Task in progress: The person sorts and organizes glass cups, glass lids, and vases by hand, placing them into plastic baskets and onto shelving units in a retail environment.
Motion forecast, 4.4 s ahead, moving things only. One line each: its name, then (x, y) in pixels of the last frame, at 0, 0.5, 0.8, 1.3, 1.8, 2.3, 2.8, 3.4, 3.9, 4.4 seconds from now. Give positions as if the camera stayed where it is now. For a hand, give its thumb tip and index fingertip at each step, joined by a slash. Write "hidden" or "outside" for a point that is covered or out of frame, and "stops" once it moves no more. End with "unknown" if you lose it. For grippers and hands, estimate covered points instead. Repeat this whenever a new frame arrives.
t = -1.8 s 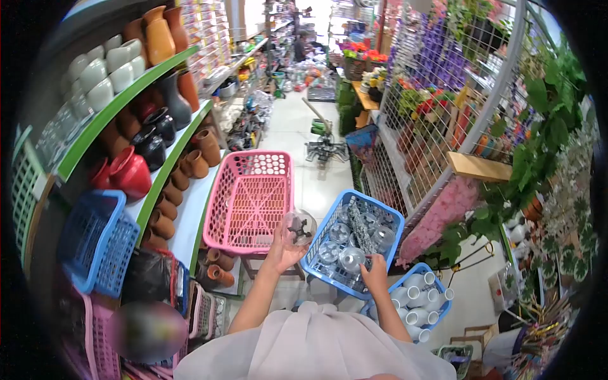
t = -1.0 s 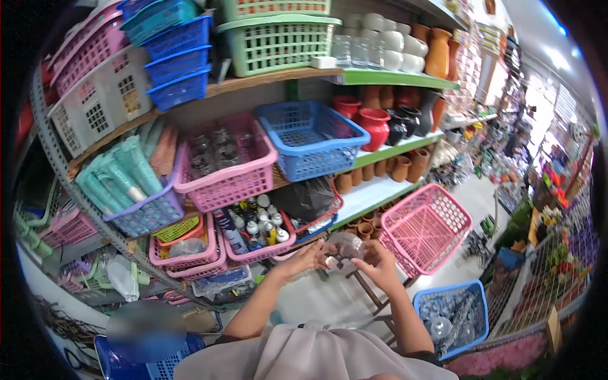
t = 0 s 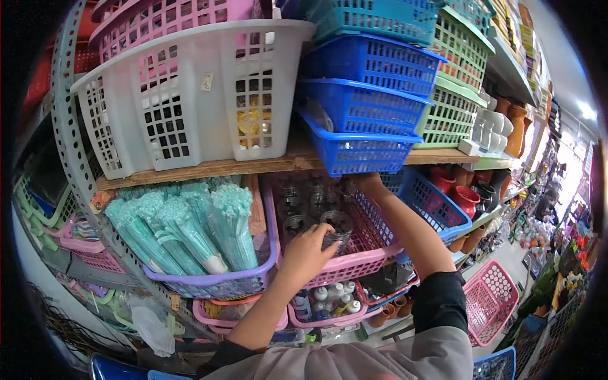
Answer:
left hand: (338, 242)/(329, 231) (342, 245)/(332, 232) (343, 245)/(332, 231) (342, 245)/(331, 230) (341, 243)/(330, 230) (341, 242)/(333, 232) (459, 315)/(464, 307) outside (497, 371)/(496, 369) (495, 366)/(500, 366)
right hand: (341, 169)/(344, 159) (343, 186)/(346, 176) (335, 190)/(338, 181) (334, 188)/(337, 181) (328, 193)/(333, 186) (370, 207)/(377, 202) (479, 351)/(480, 343) outside outside unknown

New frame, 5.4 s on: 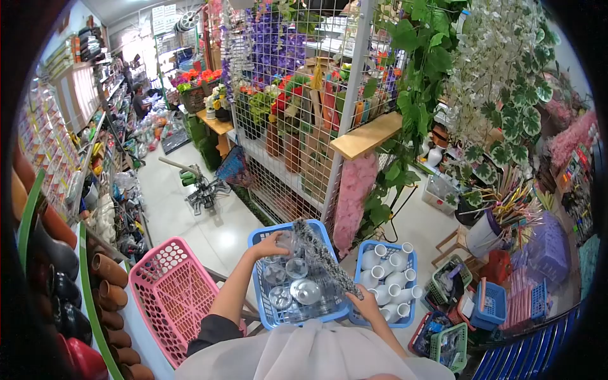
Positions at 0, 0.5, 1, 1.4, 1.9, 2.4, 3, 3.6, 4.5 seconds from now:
gray fluffy duster: (328, 259) (354, 263) (352, 271) (333, 281) (336, 268) (334, 263) (314, 276) (310, 262) (283, 272)
clear glass jar with dark insert: (284, 242) (299, 245) (308, 268) (307, 278) (305, 269) (292, 274) (244, 262) (259, 254) (266, 258)
left hand: (288, 254)/(283, 234) (285, 245)/(301, 235) (292, 275)/(306, 257) (299, 288)/(308, 265) (294, 281)/(300, 259) (304, 286)/(279, 256) (235, 271)/(238, 248) (241, 259)/(259, 246) (241, 256)/(268, 245)
right hand: (346, 296)/(353, 285) (374, 299)/(376, 290) (380, 305)/(383, 295) (371, 311)/(372, 301) (371, 302)/(372, 292) (372, 291)/(373, 281) (354, 301)/(354, 294) (344, 301)/(348, 292) (321, 299)/(326, 287)

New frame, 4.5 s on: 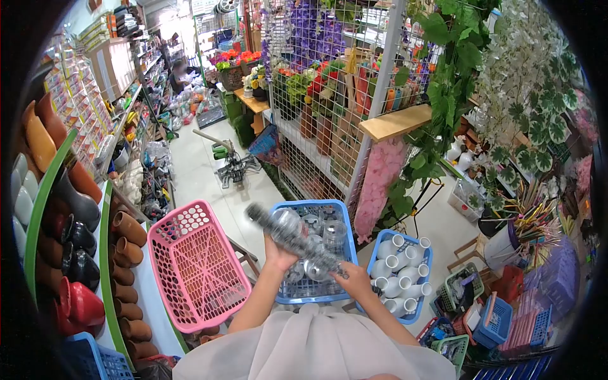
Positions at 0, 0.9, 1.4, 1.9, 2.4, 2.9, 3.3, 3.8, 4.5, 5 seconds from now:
gray fluffy duster: (299, 244) (317, 244) stops
clear glass jar with dark insert: (284, 226) (277, 263) (309, 341) outside hidden hidden hidden hidden hidden hidden
left hand: (260, 221)/(288, 214) (274, 272)/(270, 259) (333, 354)/(290, 338) outside unknown
right hand: (331, 274)/(338, 264) (323, 275)/(323, 265) (324, 340)/(299, 316) outside unknown

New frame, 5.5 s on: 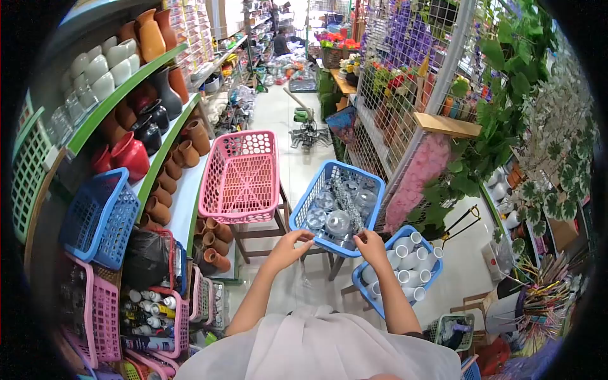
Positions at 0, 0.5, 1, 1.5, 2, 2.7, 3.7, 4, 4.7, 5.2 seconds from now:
gray fluffy duster: (349, 204) (348, 206) (378, 186) (379, 200) (376, 189) (361, 206) (361, 242) (351, 246) (346, 239) (368, 249)
clear glass jar with dark insert: hidden hidden (326, 196) (325, 201) (327, 190) (331, 187) (316, 216) (296, 203) (312, 218) (329, 217)
left hand: (313, 243)/(313, 236) (321, 218)/(319, 214) (324, 200)/(324, 196) (323, 212)/(325, 195) (325, 208)/(324, 190) (339, 197)/(335, 182) (305, 224)/(311, 198) (282, 208)/(294, 194) (307, 219)/(317, 205) (318, 219)/(332, 206)
right hand: (354, 237)/(358, 237) (359, 237)/(368, 229) (369, 227)/(378, 224) (370, 237)/(379, 235) (366, 228)/(373, 226) (379, 246)/(386, 239) (380, 284)/(383, 278) (372, 285)/(376, 278) (375, 281)/(381, 270) (388, 288)/(394, 281)

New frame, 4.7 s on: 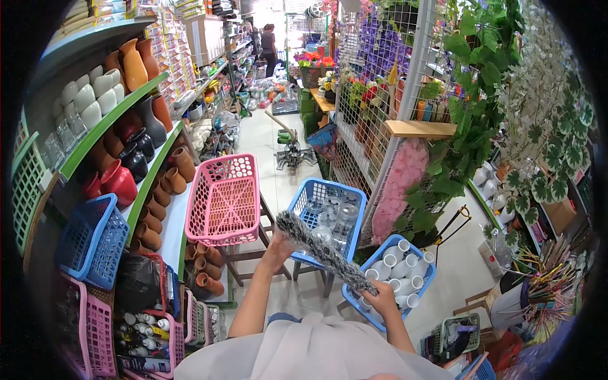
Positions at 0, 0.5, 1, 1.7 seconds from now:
gray fluffy duster: (326, 253) (349, 260) (333, 268) (349, 252)
clear glass jar with dark insert: (288, 234) (304, 231) (296, 229) (309, 235)
left hand: (282, 234)/(293, 221) (292, 233)/(308, 221) (285, 229)/(300, 220) (316, 253)/(294, 211)
right hand: (360, 292)/(365, 280) (374, 298)/(380, 290) (367, 302)/(372, 294) (374, 291)/(381, 285)

